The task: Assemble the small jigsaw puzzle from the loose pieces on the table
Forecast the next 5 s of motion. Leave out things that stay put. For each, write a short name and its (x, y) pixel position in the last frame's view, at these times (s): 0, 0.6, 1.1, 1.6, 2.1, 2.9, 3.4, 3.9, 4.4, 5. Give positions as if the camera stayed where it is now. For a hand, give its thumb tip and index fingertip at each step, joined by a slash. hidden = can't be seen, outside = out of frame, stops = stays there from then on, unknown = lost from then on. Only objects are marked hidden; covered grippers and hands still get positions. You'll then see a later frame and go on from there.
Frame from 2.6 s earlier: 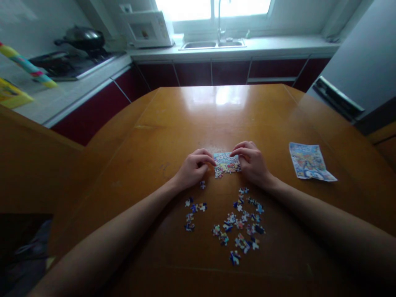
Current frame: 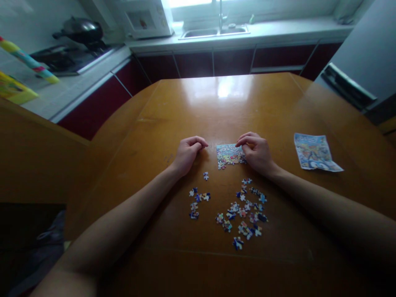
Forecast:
pinkish jigsaw piece: (243, 213) (243, 213) (243, 213) (243, 213) (237, 193) (228, 162) (227, 161) (228, 163) (225, 167) (228, 166)
left hand: (202, 148)/(206, 147) (202, 147)/(206, 147) (202, 147)/(206, 148) (203, 147)/(207, 148) (202, 148)/(207, 148) (224, 164)/(226, 155) (225, 165)/(226, 160) (213, 158)/(223, 163) (217, 161)/(225, 168) (213, 161)/(227, 166)
right hand: (245, 145)/(237, 149) (244, 145)/(237, 148) (244, 145)/(238, 149) (235, 186)/(235, 190) (242, 208)/(243, 211) (230, 161)/(227, 157) (232, 165)/(230, 161) (234, 162)/(230, 166) (231, 167)/(228, 172) (239, 156)/(231, 159)

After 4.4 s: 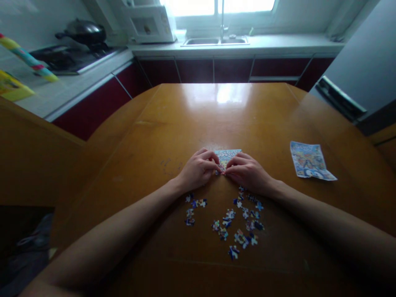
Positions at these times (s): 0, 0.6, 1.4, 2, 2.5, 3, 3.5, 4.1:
left hand: (215, 167)/(223, 174) (211, 166)/(225, 172) (215, 168)/(228, 175) (207, 160)/(219, 160) (207, 160)/(218, 164) (211, 163)/(222, 169) (213, 166)/(226, 171) (209, 161)/(222, 163)
right hand: (228, 174)/(225, 179) (237, 163)/(229, 166) (245, 157)/(237, 161) (246, 156)/(239, 160) stops

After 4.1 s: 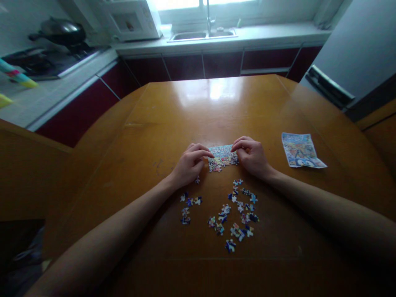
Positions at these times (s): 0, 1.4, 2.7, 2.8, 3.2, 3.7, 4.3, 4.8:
dark blue and white jigsaw piece: (246, 192) (246, 192) (231, 166) (226, 166) stops
left hand: (202, 159)/(214, 160) (199, 155)/(208, 156) (207, 163)/(218, 167) (208, 165)/(221, 169) (212, 168)/(221, 173) (209, 168)/(222, 168) (214, 170)/(223, 171) (214, 169)/(223, 170)
right hand: (239, 149)/(232, 154) (257, 189)/(252, 191) (237, 167)/(234, 170) (233, 165)/(228, 168) (230, 165)/(225, 170) (231, 164)/(227, 166) (234, 171)/(226, 173) (235, 168)/(226, 171)

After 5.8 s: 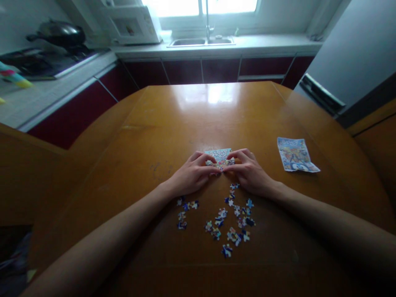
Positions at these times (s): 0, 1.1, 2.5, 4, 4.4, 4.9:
left hand: (213, 175)/(222, 173) (205, 164)/(215, 162) (196, 161)/(208, 157) (194, 159)/(204, 155) stops
right hand: (230, 171)/(223, 174) (243, 156)/(232, 160) (246, 153)/(238, 157) stops

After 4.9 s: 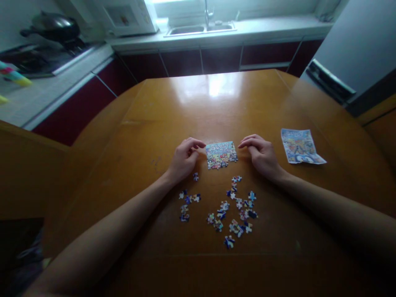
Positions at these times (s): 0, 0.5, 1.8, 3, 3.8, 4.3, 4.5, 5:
pale multicolored jigsaw piece: (184, 209) (184, 209) (184, 209) hidden (236, 158) (229, 162) stops
left hand: (195, 153)/(205, 149) (194, 153)/(204, 148) (192, 151)/(200, 145) (193, 148)/(200, 146) (198, 154)/(207, 152) (213, 168)/(223, 165) stops
right hand: (250, 146)/(240, 150) (249, 146)/(241, 151) (215, 185)/(208, 187) (181, 210)/(182, 210) (238, 160)/(236, 157) (234, 164)/(230, 165) stops

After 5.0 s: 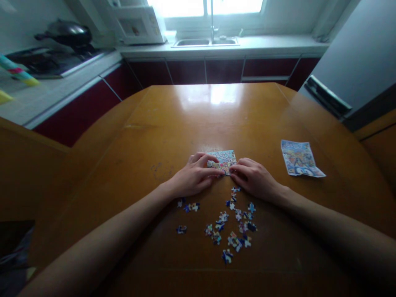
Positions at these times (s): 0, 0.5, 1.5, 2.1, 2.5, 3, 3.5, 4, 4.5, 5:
left hand: (215, 178)/(224, 175) (214, 177)/(224, 175) (204, 163)/(214, 159) (203, 162)/(212, 159) (204, 164)/(214, 162) (210, 172)/(223, 167) (201, 162)/(213, 157) (193, 157)/(200, 151) stops
right hand: (233, 175)/(230, 175) (237, 172)/(230, 174) (243, 164)/(233, 169) (237, 173)/(226, 175) (242, 166)/(231, 168) (241, 167)/(233, 172) (248, 158)/(239, 161) stops

